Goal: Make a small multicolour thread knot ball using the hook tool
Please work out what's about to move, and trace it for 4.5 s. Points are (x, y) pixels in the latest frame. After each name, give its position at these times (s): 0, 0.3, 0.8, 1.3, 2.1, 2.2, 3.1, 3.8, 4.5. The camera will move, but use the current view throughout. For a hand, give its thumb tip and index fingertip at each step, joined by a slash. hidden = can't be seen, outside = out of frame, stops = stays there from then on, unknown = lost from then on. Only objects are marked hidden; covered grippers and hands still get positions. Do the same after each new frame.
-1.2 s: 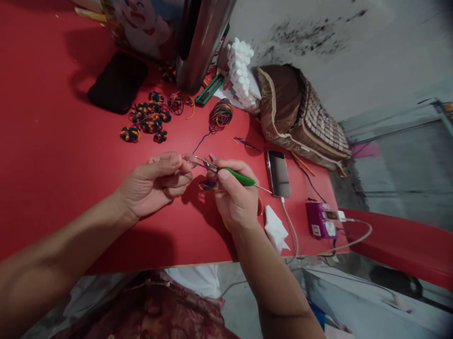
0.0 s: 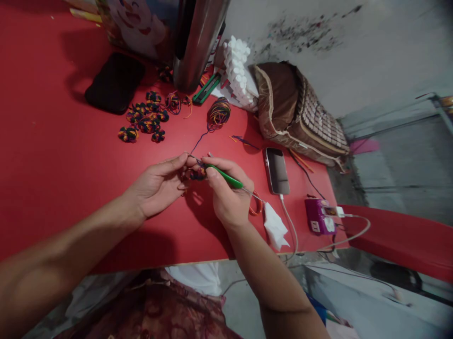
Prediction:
green-handled crochet hook: (225, 176) (222, 181) (219, 183) (214, 185) (216, 186) (215, 187) (219, 194) (217, 188) (224, 191)
left hand: (191, 154)/(191, 159) (193, 156)/(191, 154) (196, 156)/(187, 156) (194, 161)/(188, 153) (196, 161)/(191, 144) (196, 159)/(189, 143) (200, 165)/(192, 146) (195, 160)/(188, 143) (197, 163)/(191, 142)
right hand: (206, 170)/(204, 161) (211, 169)/(200, 160) (205, 171)/(195, 160) (202, 175)/(194, 161) (207, 174)/(197, 160) (204, 176)/(195, 164) (198, 175)/(194, 167) (206, 177)/(196, 164) (213, 175)/(199, 167)

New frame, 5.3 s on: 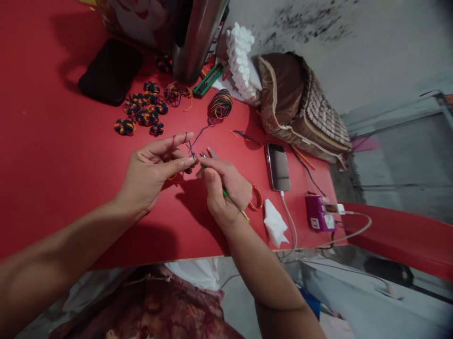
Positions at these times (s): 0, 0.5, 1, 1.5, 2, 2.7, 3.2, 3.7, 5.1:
green-handled crochet hook: (220, 186) (219, 191) (214, 191) (223, 183) (225, 176) (230, 177) (232, 179) (235, 181) (206, 193)
small multicolour thread knot piece: (190, 167) (190, 168) (194, 169) (190, 167) (187, 166) (184, 169) (180, 172) (166, 176) (184, 176)
left hand: (197, 157)/(191, 135) (199, 161)/(191, 137) (199, 163)/(191, 138) (198, 160)/(192, 132) (195, 157)/(189, 130) (192, 158)/(190, 127) (184, 159)/(192, 135) (176, 161)/(194, 141) (195, 167)/(199, 151)
right hand: (203, 171)/(193, 162) (199, 178)/(190, 163) (192, 182)/(193, 163) (205, 172)/(199, 160) (216, 164)/(210, 159) (221, 162)/(212, 160) (223, 166)/(217, 162) (225, 168)/(215, 166) (192, 186)/(187, 171)

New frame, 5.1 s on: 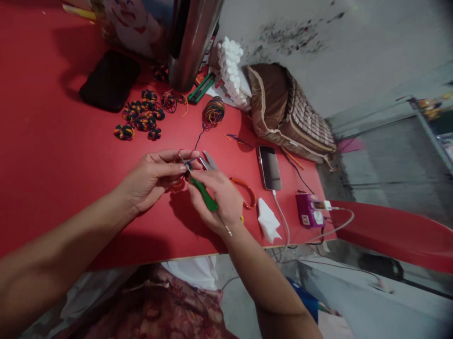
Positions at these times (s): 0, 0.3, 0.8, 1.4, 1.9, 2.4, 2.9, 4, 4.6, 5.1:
green-handled crochet hook: (202, 192) (193, 191) (181, 188) (179, 200) (182, 204) (184, 205) (184, 204) (185, 195) (201, 200) (220, 191)
small multicolour thread knot piece: (181, 177) (181, 176) (180, 174) (187, 177) (190, 182) (189, 184) (189, 185) (187, 171) (191, 170) (190, 173)
scissors with yellow and orange handles: (229, 186) (229, 186) (224, 185) (236, 192) (243, 202) (237, 200) (236, 199) (224, 188) stops
left hand: (191, 168)/(195, 154) (188, 155)/(195, 151) (190, 150)/(196, 156) (195, 163)/(195, 156) (199, 170)/(200, 158) (200, 173)/(202, 161) (199, 174)/(203, 162) (189, 156)/(190, 143) (194, 170)/(198, 145) (198, 164)/(196, 146)
right hand: (189, 186)/(184, 173) (185, 187)/(169, 171) (228, 210)/(225, 180) (232, 206)/(231, 188) (242, 219)/(225, 201) (235, 216)/(220, 202) (235, 214)/(220, 200) (221, 190)/(214, 170) (194, 191)/(183, 174) (206, 185)/(200, 166)

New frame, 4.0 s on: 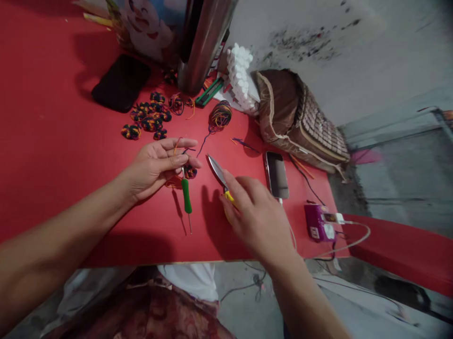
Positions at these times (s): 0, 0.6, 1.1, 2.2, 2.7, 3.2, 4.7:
green-handled crochet hook: (187, 196) (202, 202) (223, 194) (220, 167) (217, 167) (218, 165) (221, 165)
left hand: (192, 157)/(195, 144) (197, 171)/(203, 145) (201, 165)/(200, 147) (199, 173)/(201, 146) (201, 168)/(202, 165) (200, 164)/(195, 165) (201, 172)/(192, 169)
right hand: (224, 194)/(218, 172) (196, 193)/(185, 174) (209, 188)/(203, 167) (203, 170)/(199, 166) (204, 169)/(200, 171) (202, 165)/(199, 166) (204, 159)/(204, 161)

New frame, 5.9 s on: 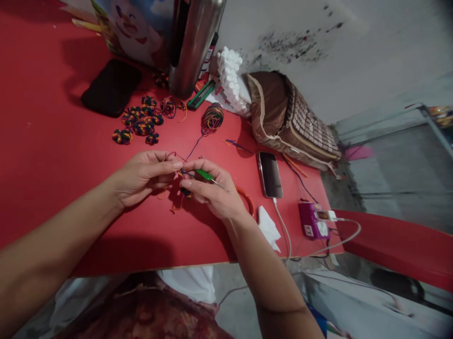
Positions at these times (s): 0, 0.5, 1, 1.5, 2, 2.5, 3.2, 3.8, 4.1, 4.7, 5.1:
green-handled crochet hook: (203, 174) (204, 175) (202, 178) (203, 174) (200, 176) (196, 180) (203, 174) (203, 174) (200, 178) (209, 169) (200, 178)
small multicolour thread knot piece: (184, 186) (184, 185) (189, 187) (181, 172) (179, 173) (176, 174) (171, 168) (174, 173) (178, 176) (177, 175) (178, 186)
left hand: (191, 165)/(175, 172) (188, 166)/(175, 161) (188, 169)/(177, 160) (188, 160)/(180, 161) (188, 156)/(182, 167) (183, 160)/(181, 167) (187, 177)/(184, 171) (188, 172)/(181, 174) (186, 172)/(179, 175) (187, 166)/(186, 168) (191, 167)/(179, 169)
right hand: (180, 183)/(185, 170) (182, 179)/(183, 170) (179, 176)/(182, 174) (185, 174)/(185, 176) (182, 176)/(181, 181) (184, 179)/(181, 186) (188, 174)/(186, 179) (189, 174)/(187, 181) (189, 180)/(188, 188) (190, 175)/(189, 157) (174, 178)/(178, 173)

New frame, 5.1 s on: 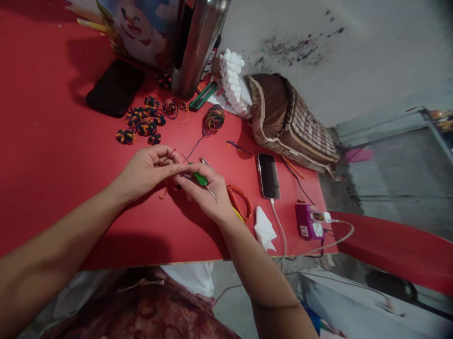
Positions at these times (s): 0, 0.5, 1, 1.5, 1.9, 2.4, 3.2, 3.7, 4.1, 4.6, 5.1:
green-handled crochet hook: (200, 178) (200, 178) (204, 175) (205, 173) (202, 179) (206, 181) (205, 185) (219, 183) (211, 179) (209, 180) (213, 178)
small multicolour thread knot piece: (178, 186) (184, 188) (187, 183) (190, 181) (187, 191) (187, 181) (184, 186) (197, 179) (192, 176) stops
left hand: (191, 168)/(180, 169) (190, 163)/(178, 162) (193, 167)/(182, 168) (184, 149)/(183, 162) (195, 171)/(183, 174) (143, 124)/(154, 112) (145, 165)/(131, 162) (184, 127)/(185, 116) (187, 177)/(199, 176) (194, 176)/(197, 177) (192, 173)/(193, 174)
right hand: (175, 178)/(179, 173) (179, 174)/(181, 177) (185, 170)/(186, 174) (188, 169)/(190, 174) (184, 180)/(186, 183) (191, 181)/(188, 187) (191, 186)/(187, 190) (202, 180)/(198, 182) (194, 178)/(191, 182) (193, 178)/(190, 181) (197, 175)/(194, 179)

